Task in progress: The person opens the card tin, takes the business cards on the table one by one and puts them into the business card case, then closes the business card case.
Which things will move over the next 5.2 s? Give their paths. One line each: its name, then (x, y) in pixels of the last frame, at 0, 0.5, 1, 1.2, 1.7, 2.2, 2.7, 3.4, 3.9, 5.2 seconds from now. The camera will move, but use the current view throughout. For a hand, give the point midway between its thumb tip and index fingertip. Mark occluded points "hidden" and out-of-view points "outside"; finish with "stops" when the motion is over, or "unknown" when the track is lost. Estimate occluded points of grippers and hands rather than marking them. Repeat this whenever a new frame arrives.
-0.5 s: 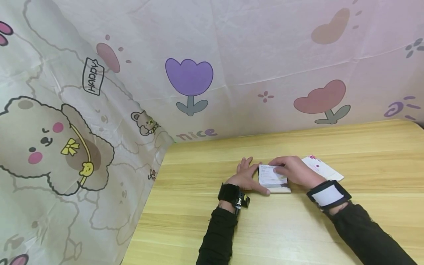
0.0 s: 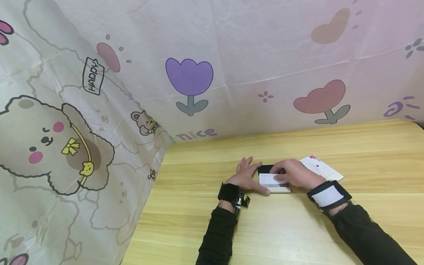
business card with pink flowers: (322, 168) (322, 168) (322, 168) (314, 166) (314, 163) (308, 161) (295, 156) (276, 164) (272, 175) (272, 180)
right hand: (278, 178) (283, 172) (320, 162) (322, 165) (325, 160) (314, 156) (301, 155) (286, 163) (281, 171) (280, 181)

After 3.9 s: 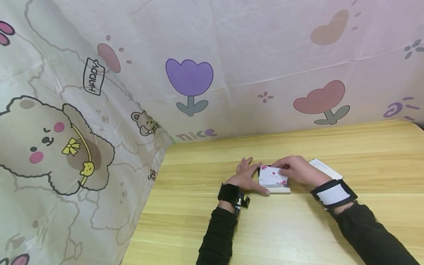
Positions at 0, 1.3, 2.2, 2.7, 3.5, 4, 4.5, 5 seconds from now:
white business card with small print: (325, 169) (325, 169) (325, 169) (315, 165) (302, 154) (287, 156) (276, 164) (274, 172)
right hand: (281, 171) (280, 181) (320, 159) (322, 154) (310, 147) (296, 154) (285, 164) (282, 169)

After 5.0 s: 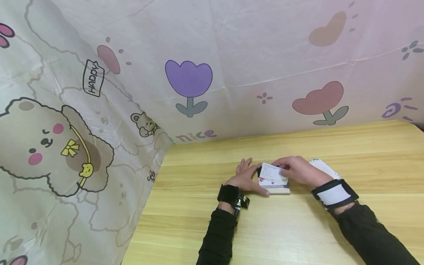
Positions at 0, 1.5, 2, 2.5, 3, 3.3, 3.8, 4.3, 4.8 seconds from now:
white business card with small print: (273, 174) (271, 181) stops
business card with blue-green leaves: (325, 169) (325, 169) (325, 169) (325, 169) (325, 169) (312, 167) (312, 168) (312, 166) (301, 157)
right hand: (281, 171) (279, 180) (279, 183) (295, 164) (318, 162) (316, 161) (317, 156) (318, 151) (308, 150)

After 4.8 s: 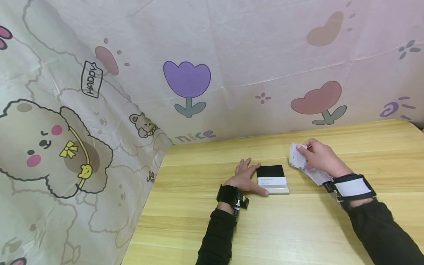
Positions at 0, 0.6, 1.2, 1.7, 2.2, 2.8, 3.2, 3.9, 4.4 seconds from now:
business card with blue-green leaves: (298, 157) (293, 156) (301, 157) (289, 161) (276, 170) (273, 176) (272, 175) (271, 180) (270, 182)
right hand: (306, 149) (301, 143) (304, 145) (293, 155) (280, 167) (276, 171) (275, 171) (276, 177) (277, 182)

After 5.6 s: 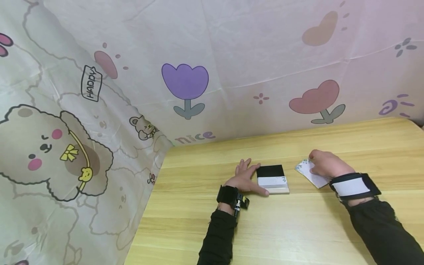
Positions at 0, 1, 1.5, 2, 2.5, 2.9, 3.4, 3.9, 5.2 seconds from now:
business card with blue-green leaves: (310, 172) (308, 155) (291, 155) (280, 159) (275, 167) (273, 170) (273, 174) (272, 176) (270, 181)
right hand: (319, 166) (317, 154) (298, 154) (291, 159) (284, 165) (282, 167) (281, 171) (281, 172) (279, 181)

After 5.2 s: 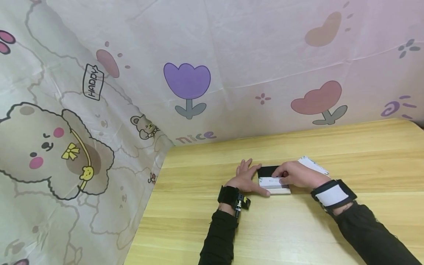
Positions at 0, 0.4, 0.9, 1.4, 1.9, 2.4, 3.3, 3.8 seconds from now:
business card with blue-green leaves: (313, 166) (313, 166) (313, 166) (310, 168) (310, 159) (295, 156) (277, 170) (276, 176)
right hand: (281, 182) (281, 180) (305, 161) (318, 165) (317, 156) (301, 156) (284, 168) (281, 171)

